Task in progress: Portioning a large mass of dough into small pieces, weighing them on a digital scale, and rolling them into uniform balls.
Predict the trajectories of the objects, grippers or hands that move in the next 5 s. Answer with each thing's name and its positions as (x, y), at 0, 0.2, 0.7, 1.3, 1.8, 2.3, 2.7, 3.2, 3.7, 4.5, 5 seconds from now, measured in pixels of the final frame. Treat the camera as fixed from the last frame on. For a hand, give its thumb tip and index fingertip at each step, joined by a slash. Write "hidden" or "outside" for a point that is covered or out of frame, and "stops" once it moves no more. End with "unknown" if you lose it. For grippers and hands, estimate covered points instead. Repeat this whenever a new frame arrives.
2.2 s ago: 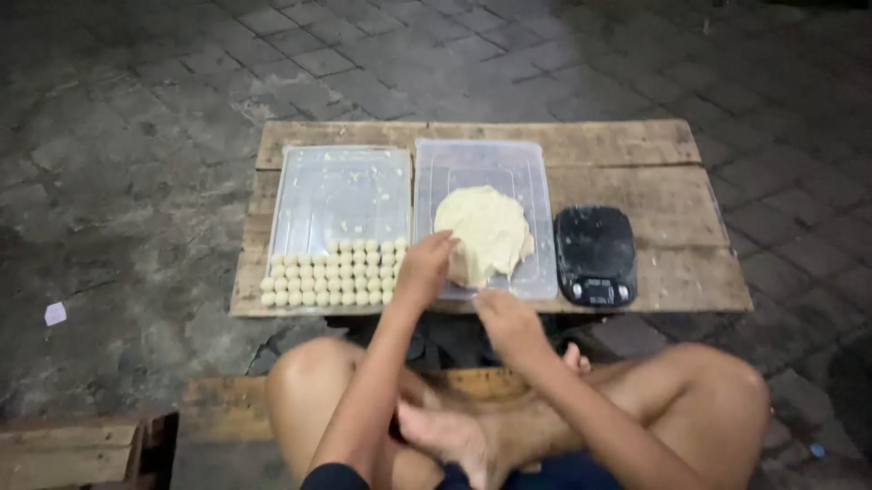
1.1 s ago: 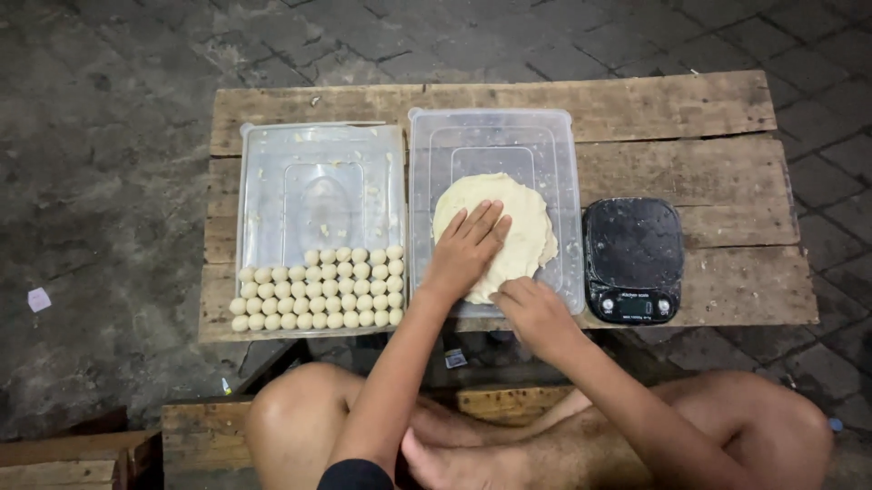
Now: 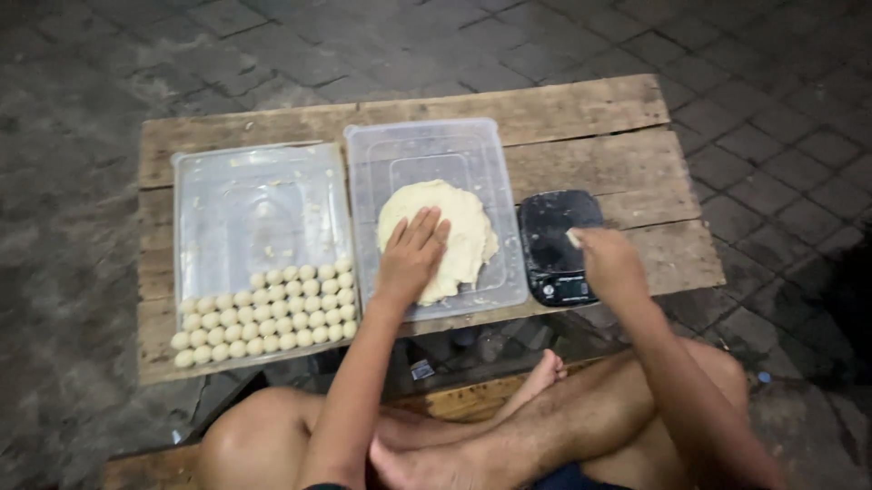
small dough portion: (574, 238) (561, 253) (572, 248) stops
left hand: (445, 244)/(450, 221) (446, 246)/(451, 221) (447, 246)/(450, 221) (448, 246)/(452, 222) (432, 239)/(437, 213) (413, 231)/(429, 211) (420, 235)/(434, 218) (436, 238)/(439, 222) stops
right hand: (585, 247)/(576, 239) (565, 252)/(562, 245) (571, 255)/(577, 234) (531, 268)/(533, 262) (418, 299)/(423, 303) (418, 304)/(429, 297) (426, 283)/(436, 279) (429, 286)/(434, 292) (535, 236)/(534, 229) (603, 238)/(587, 228) (608, 231)/(623, 205)

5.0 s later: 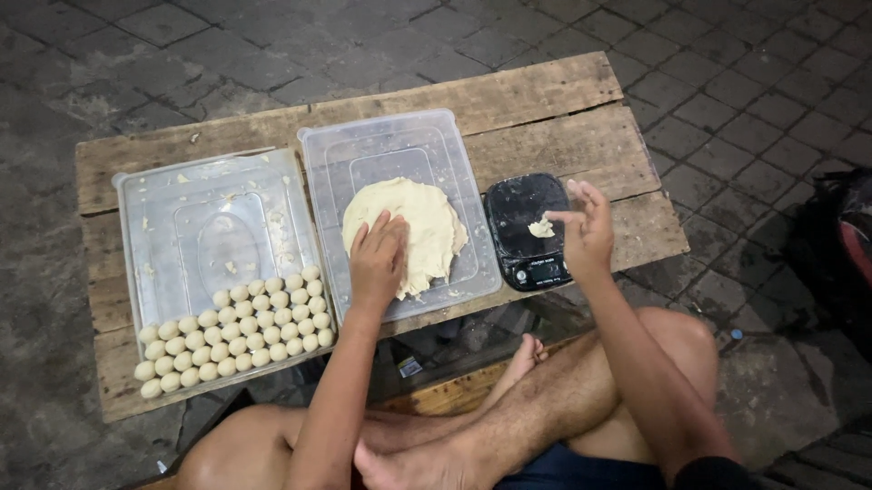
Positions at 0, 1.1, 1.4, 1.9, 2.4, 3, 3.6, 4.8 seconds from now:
small dough portion: (541, 229) (541, 229) (541, 229) (543, 228) (557, 219) hidden hidden hidden
left hand: (404, 238)/(406, 225) (406, 249)/(410, 235) (412, 254)/(417, 238) (508, 360)/(510, 350) (506, 344)/(499, 317) (468, 338)/(477, 287) (420, 338)/(451, 284) (470, 323)/(473, 310)
right hand: (571, 213)/(583, 186) (458, 301)/(459, 295) (570, 243)/(565, 230) (545, 243)/(553, 212) (562, 227)/(563, 216) (469, 339)/(474, 299) (446, 361)/(453, 299) (447, 357)/(445, 306)

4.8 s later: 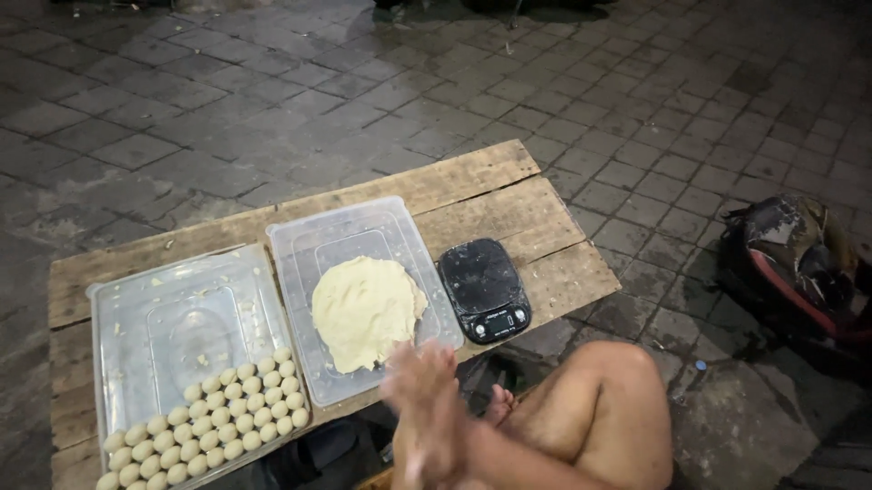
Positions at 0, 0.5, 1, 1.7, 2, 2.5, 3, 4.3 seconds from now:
small dough portion: hidden hidden (406, 406) hidden hidden hidden (141, 400) (141, 400)
left hand: (422, 378)/(421, 365) (402, 448)/(386, 401) (387, 379)/(394, 388) (142, 394)/(159, 394) (122, 392)/(128, 381) (140, 402)/(144, 390) (220, 377)/(218, 376) (322, 388)/(323, 394)
right hand: (393, 410)/(386, 361) (385, 427)/(362, 376) (392, 388)/(395, 347) (407, 380)/(408, 377) (411, 379)/(411, 378) (415, 369)/(413, 370) (391, 378)/(409, 390) (360, 355)/(353, 352)

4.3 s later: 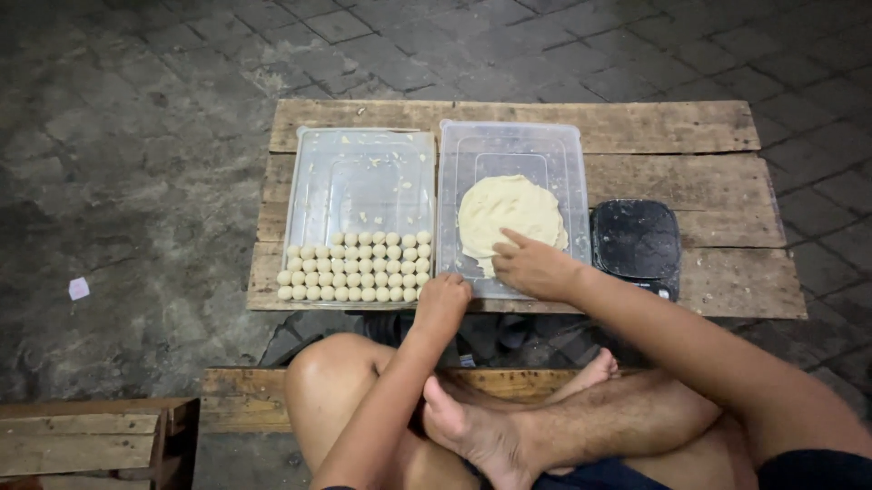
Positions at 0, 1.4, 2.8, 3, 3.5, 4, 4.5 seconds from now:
small dough portion: hidden hidden (624, 251) (659, 248) (638, 252) stops
right hand: (507, 276)/(502, 271) (511, 264)/(508, 257) (633, 263)/(634, 237) (657, 263)/(659, 236) (651, 259)/(658, 256) (693, 258)/(694, 247) (667, 259)/(662, 246)

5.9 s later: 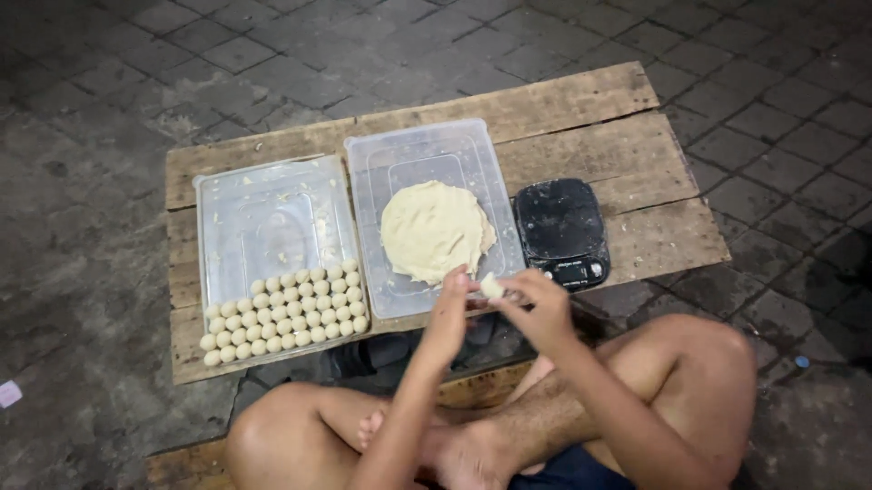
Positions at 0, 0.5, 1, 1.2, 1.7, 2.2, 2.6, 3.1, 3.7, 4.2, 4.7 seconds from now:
small dough portion: (492, 286) (477, 295) (490, 286) (486, 285) (475, 282) (572, 239) (669, 197) stops
left hand: (461, 277)/(468, 273) (485, 298)/(491, 294) (486, 314)/(480, 280) (486, 312)/(480, 301) (475, 291)/(464, 291) (570, 229)/(566, 223) (568, 212)/(574, 194) (587, 244)/(591, 238) (554, 225)/(560, 197) (445, 250)/(438, 227) (470, 257)/(464, 237)
right hand: (496, 298)/(499, 283) (486, 306)/(487, 284) (483, 305)/(482, 301) (487, 304)/(486, 304) (566, 262)/(560, 264) (486, 334)/(487, 320) (474, 332)/(486, 318) (459, 336)/(467, 322) (473, 328)/(476, 324) (462, 269)/(470, 237) (576, 228)/(582, 206)

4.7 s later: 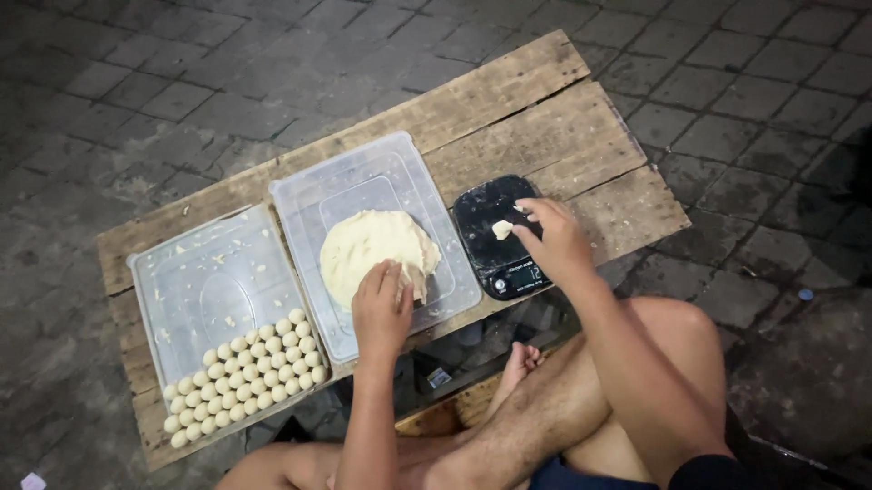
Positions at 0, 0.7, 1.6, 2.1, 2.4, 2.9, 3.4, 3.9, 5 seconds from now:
small dough portion: (501, 229) (505, 221) (505, 226) (498, 224) (497, 227) (497, 227) (497, 227) (450, 256) hidden
left hand: (411, 285)/(401, 265) (500, 236)/(501, 229) (501, 231)/(502, 231) (489, 233)/(489, 208) (421, 290)/(418, 272) (378, 284)/(367, 269) (368, 279)/(365, 267) (379, 281)/(392, 265) (399, 348)/(424, 308)
right hand: (515, 231)/(514, 207) (510, 236)/(510, 218) (535, 218)/(553, 210) (558, 201)/(573, 198) (458, 254)/(462, 237) (393, 289)/(387, 274) (498, 242)/(501, 222) (456, 264)/(456, 257) (409, 426)/(388, 369)

